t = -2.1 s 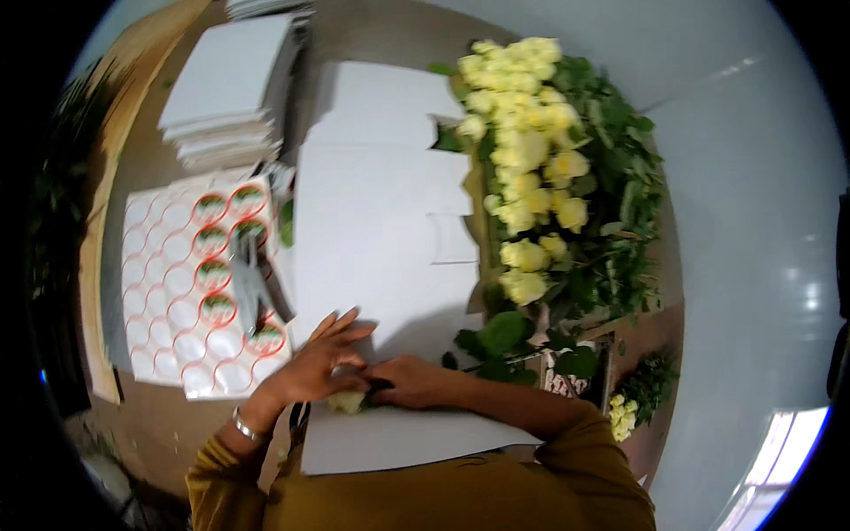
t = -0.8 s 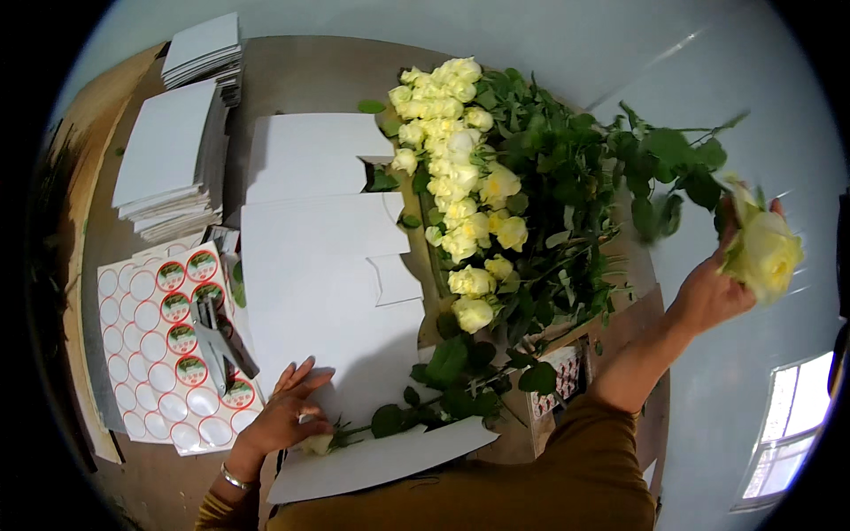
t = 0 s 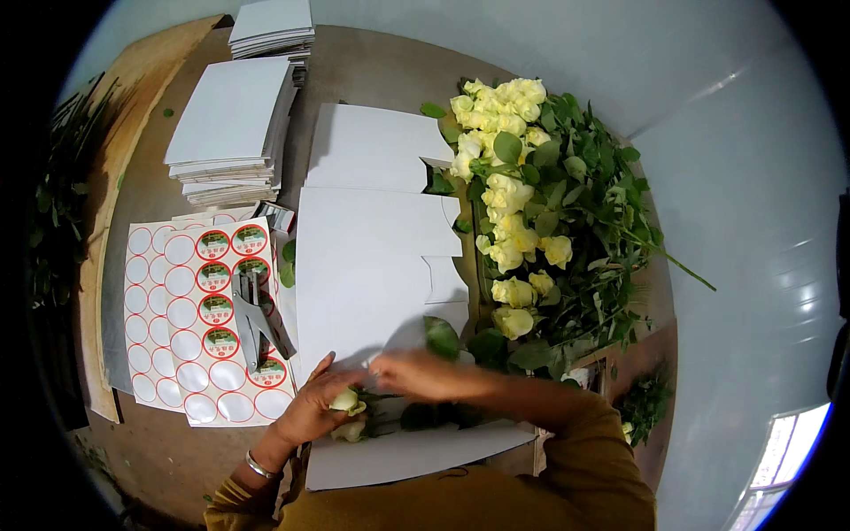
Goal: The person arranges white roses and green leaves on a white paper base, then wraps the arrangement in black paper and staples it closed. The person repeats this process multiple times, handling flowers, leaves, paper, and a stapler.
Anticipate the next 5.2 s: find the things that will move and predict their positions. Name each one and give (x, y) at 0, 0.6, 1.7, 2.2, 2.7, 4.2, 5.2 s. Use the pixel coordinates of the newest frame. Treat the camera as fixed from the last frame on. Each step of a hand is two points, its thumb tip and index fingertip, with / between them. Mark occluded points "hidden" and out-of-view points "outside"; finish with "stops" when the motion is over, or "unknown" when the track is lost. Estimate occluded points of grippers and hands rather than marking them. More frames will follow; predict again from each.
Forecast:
white rose with leafy stem: (464, 165) (459, 165) (376, 271) stops
white rose with leafy stem: hidden hidden (552, 210) (518, 273) (351, 378) (342, 388) (345, 371)
left hand: (354, 417)/(364, 374) (358, 423)/(362, 396) (354, 423)/(359, 396) (357, 409)/(363, 380) (358, 410)/(358, 353) (352, 391)/(349, 372) (363, 383)/(328, 316)
right hand: (379, 383)/(381, 374) (486, 181)/(481, 178) (556, 222)/(568, 196) (570, 288)/(560, 247) (376, 381)/(364, 361) (569, 240)/(572, 232) (386, 345)/(368, 317)

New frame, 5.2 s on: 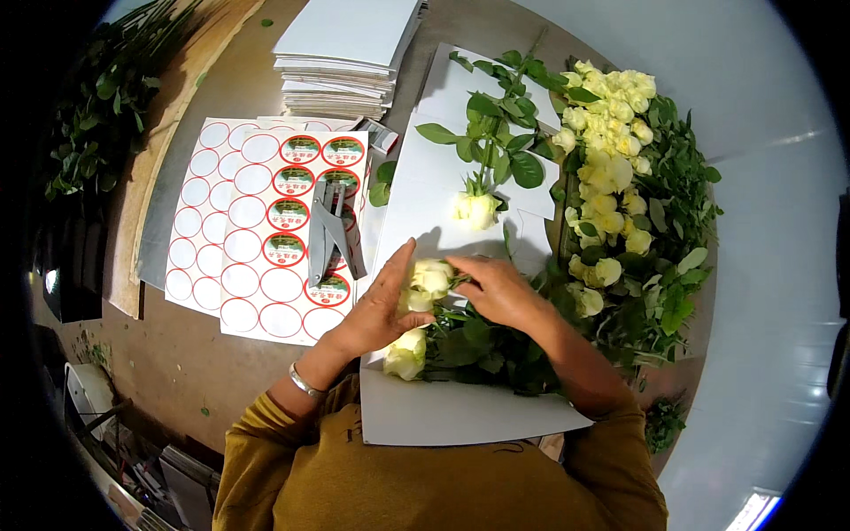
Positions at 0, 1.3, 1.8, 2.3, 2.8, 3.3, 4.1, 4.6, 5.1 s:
white paper sheet: (348, 29) (348, 29) (348, 29) (348, 29) (348, 29) (348, 29) (348, 13) (520, 236) (436, 316)
white rose with leafy stem: (474, 208) hidden (442, 235) (432, 255) (434, 250) (433, 247) (432, 250) (429, 257) hidden
left hand: (430, 321)/(414, 243) (425, 327)/(433, 273) (429, 326)/(437, 276) (423, 328)/(439, 276) (421, 325)/(444, 256) (424, 323)/(442, 254) (424, 322)/(444, 253) (435, 297)/(447, 250) (440, 254)/(438, 244)

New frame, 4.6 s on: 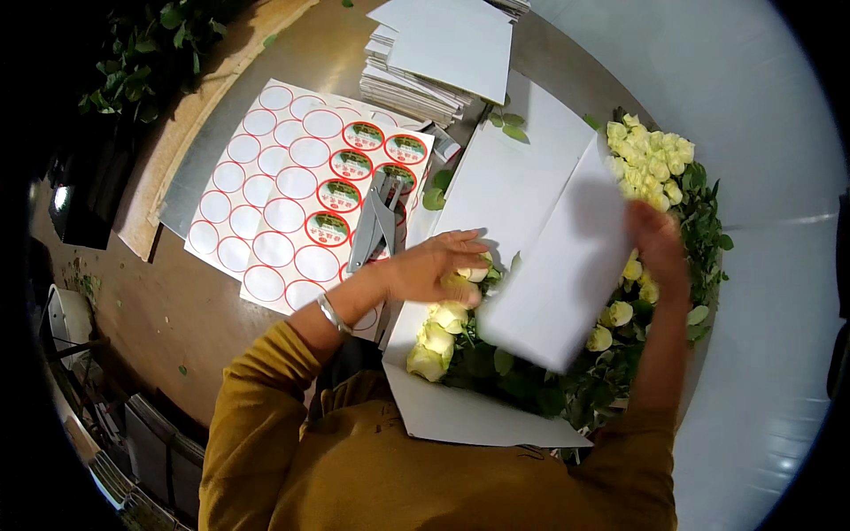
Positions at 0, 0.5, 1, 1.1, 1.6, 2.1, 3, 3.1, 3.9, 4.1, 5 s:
white paper sheet: (558, 265) (465, 324) (460, 316) (461, 318) (468, 316) (468, 319) (471, 318) (474, 317) (476, 306) stops
white rose with leafy stem: hidden hidden (651, 290) (651, 290) (651, 290) (684, 274) (719, 363) (721, 370) (466, 365) (429, 377) hidden
left hand: (469, 306)/(487, 264) (482, 267)/(478, 257) (475, 265)/(489, 229) (462, 279)/(487, 250) (428, 375)/(463, 291) (426, 377)/(465, 291) (425, 373)/(466, 290) (425, 373)/(467, 289) (443, 346)/(480, 291) (450, 345)/(478, 293) unknown
right hand: (630, 214)/(622, 208) (500, 282)/(510, 260) (443, 384)/(460, 309) (438, 382)/(458, 308) (516, 316)/(521, 290) (671, 286)/(689, 264) (694, 353)/(722, 338) (693, 357)/(722, 344) (504, 384)/(491, 353) (465, 391)/(450, 366) (653, 304)/(655, 287)

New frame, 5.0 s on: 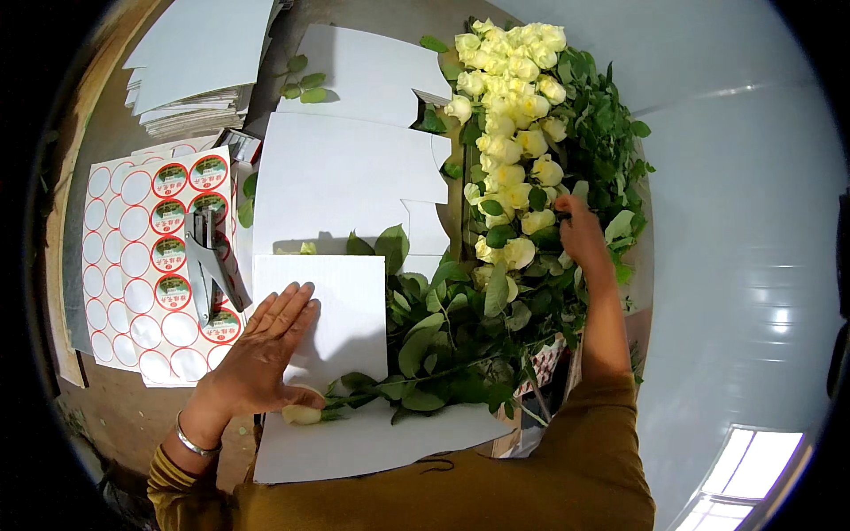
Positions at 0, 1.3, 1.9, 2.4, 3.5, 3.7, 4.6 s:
white rose with leafy stem: (547, 170) (555, 181) (483, 271) (309, 379) (311, 386) (309, 389) (307, 378)
white rose with leafy stem: hidden hidden hidden hidden (747, 223) (792, 216) (305, 347)
right hand: (562, 222)/(559, 202) (565, 194)/(561, 172) (581, 286)/(580, 254) (374, 352)/(353, 326) (725, 217)/(732, 214) (746, 216)/(764, 200) (520, 208)/(521, 186)

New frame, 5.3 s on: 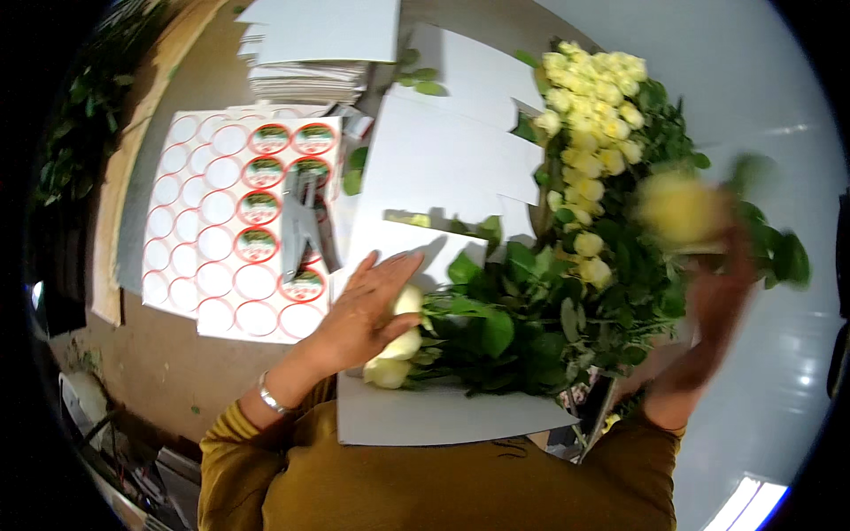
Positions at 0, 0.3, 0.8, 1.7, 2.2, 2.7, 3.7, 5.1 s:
white rose with leafy stem: (680, 210) (416, 270) stops
white rose with leafy stem: hidden hidden (589, 221) (647, 218) (774, 259) (427, 230) stops
left hand: (417, 324)/(420, 257) (419, 323)/(413, 235) (413, 327)/(429, 262) (401, 327)/(425, 263) (407, 325)/(426, 263) (420, 323)/(436, 266) (419, 315)/(432, 233) (415, 321)/(433, 236)
right hand: (695, 258)/(708, 221) (443, 290)/(436, 254) (611, 242)/(612, 227) (655, 241)/(655, 214) (763, 271)/(773, 260) (459, 249)/(454, 219) (492, 151)/(488, 139) (446, 376)/(447, 364)

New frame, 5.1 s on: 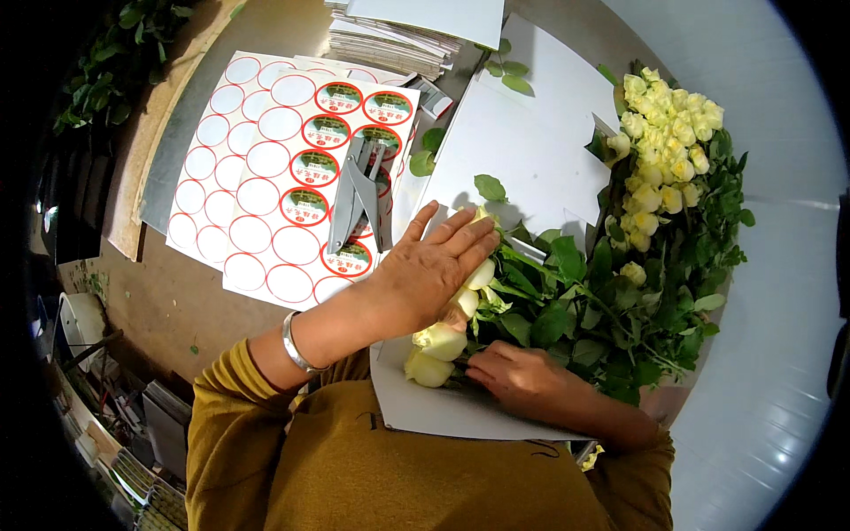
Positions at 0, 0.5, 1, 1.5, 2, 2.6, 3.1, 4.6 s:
black and white wrapping paper: (525, 212) (525, 212) (514, 212) (520, 260) (479, 284) (474, 323) (472, 328) (499, 335)
grey metal stapler: (357, 195) (357, 195) (357, 195) (357, 195) (357, 195) (357, 195) (357, 195) (332, 275)
left hand: (457, 318)/(495, 238) (455, 318)/(495, 236) (446, 319)/(491, 237) (447, 329)/(468, 253) (476, 265)/(492, 183) (483, 296)/(501, 229) (497, 297)/(508, 233) (480, 320)/(538, 245)
right hand: (478, 380)/(481, 367) (476, 356)/(477, 341) (573, 145)/(570, 145) (542, 240)/(521, 222) (498, 324)/(492, 252) (514, 331)/(519, 321) (503, 311)/(514, 308) (326, 280)/(347, 265)

